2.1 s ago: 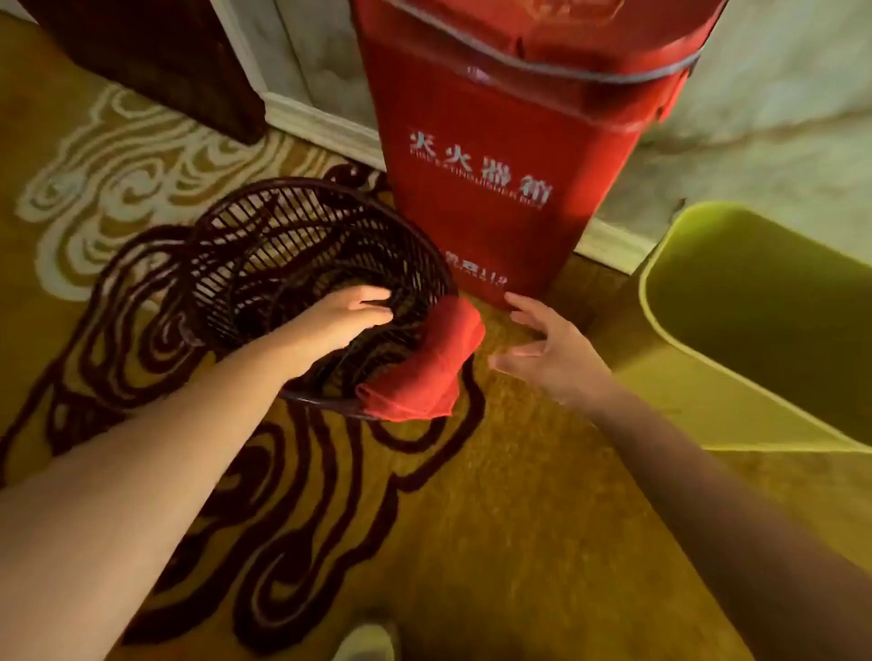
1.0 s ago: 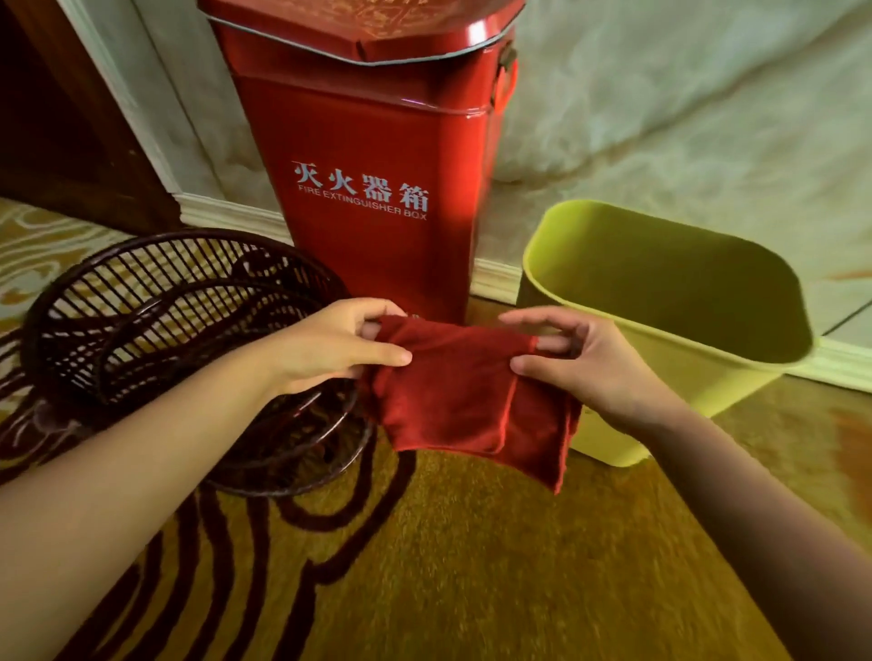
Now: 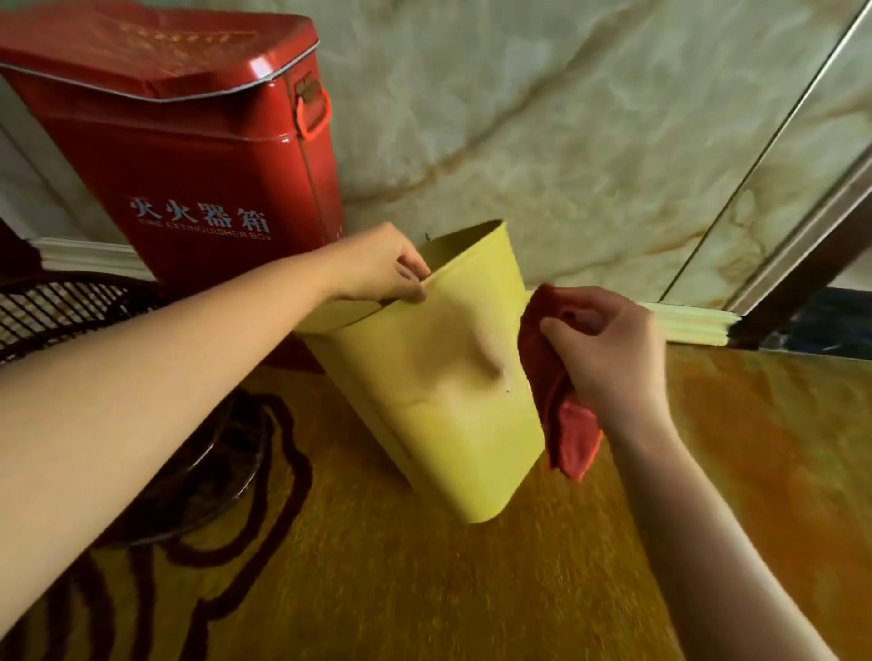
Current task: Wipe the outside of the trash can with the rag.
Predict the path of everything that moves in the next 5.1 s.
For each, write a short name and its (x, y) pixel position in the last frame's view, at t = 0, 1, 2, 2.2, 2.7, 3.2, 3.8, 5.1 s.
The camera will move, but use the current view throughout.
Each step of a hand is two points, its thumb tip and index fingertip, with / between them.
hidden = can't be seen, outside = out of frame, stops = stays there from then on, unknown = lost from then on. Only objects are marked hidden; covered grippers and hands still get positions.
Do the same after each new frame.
red rag: (556, 384) (492, 372) (429, 336) (474, 327) (503, 288) (558, 333) (571, 339) (517, 328)
yellow-green plastic trash can: (433, 368) (407, 358) (416, 351) (432, 347) (446, 354) (479, 319) (476, 295) (459, 301)
left hand: (427, 299)/(435, 293) (350, 322)/(385, 273) (376, 308)/(392, 279) (401, 310)/(427, 283) (481, 254)/(504, 258) (413, 291)/(437, 274) (462, 256)/(437, 263) (426, 301)/(456, 281)
right hand: (548, 320)/(547, 287) (472, 363)/(506, 320) (387, 360)/(423, 295) (450, 339)/(482, 279) (464, 296)/(499, 242) (538, 345)/(577, 295) (564, 328)/(588, 304) (499, 320)/(535, 295)

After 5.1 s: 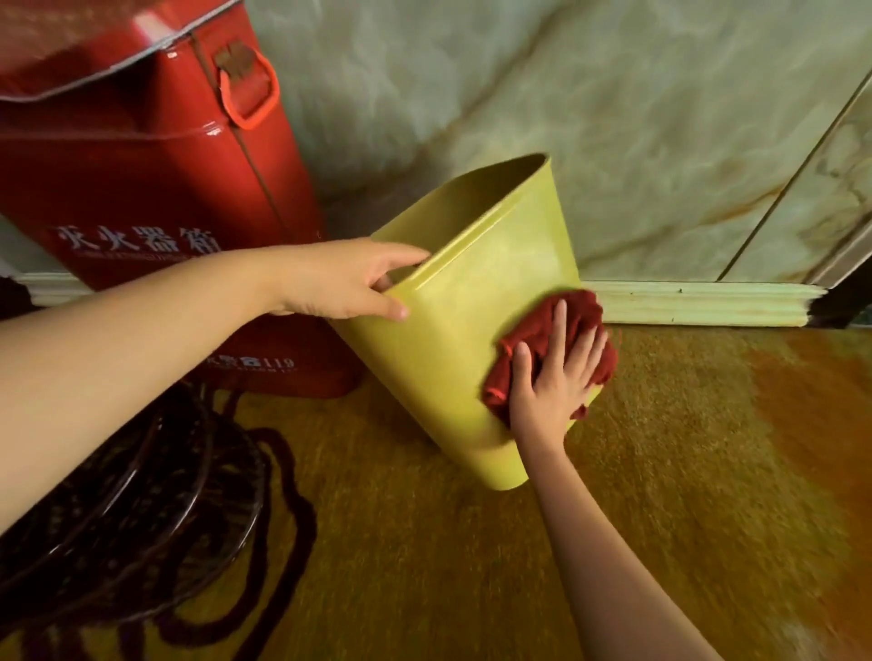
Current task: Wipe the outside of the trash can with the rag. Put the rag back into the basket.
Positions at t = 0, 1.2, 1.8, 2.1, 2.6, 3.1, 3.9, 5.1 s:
red rag: (545, 348) (622, 337) (601, 303) (582, 373) (639, 367) (581, 389) (540, 518) (78, 580)
yellow-green plastic trash can: (466, 316) (526, 318) (499, 343) (476, 332) (528, 327) (489, 344) (465, 368) (465, 368)
left hand: (418, 328)/(457, 296) (558, 270)/(563, 264) (538, 285)/(519, 295) (445, 297)/(487, 249) (507, 284)/(507, 278) (523, 292)/(529, 282) (447, 506)/(457, 459) outside/(33, 520)
right hand: (520, 337)/(565, 299) (541, 338)/(625, 289) (572, 290)/(639, 236) (563, 358)/(613, 314) (642, 347)/(656, 306) (545, 385)/(633, 333) (574, 542)/(601, 452) (164, 481)/(138, 441)

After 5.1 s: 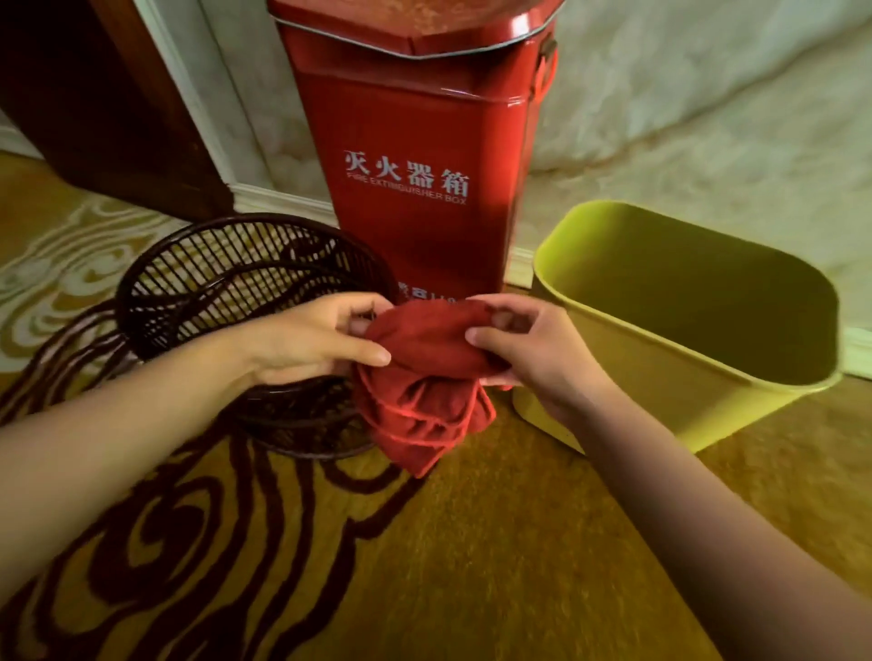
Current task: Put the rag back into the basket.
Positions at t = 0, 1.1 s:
red rag: (425, 379) (374, 360)
left hand: (389, 375)/(406, 335) (348, 325)/(353, 319)
right hand: (465, 339)/(460, 307) (418, 298)/(435, 302)

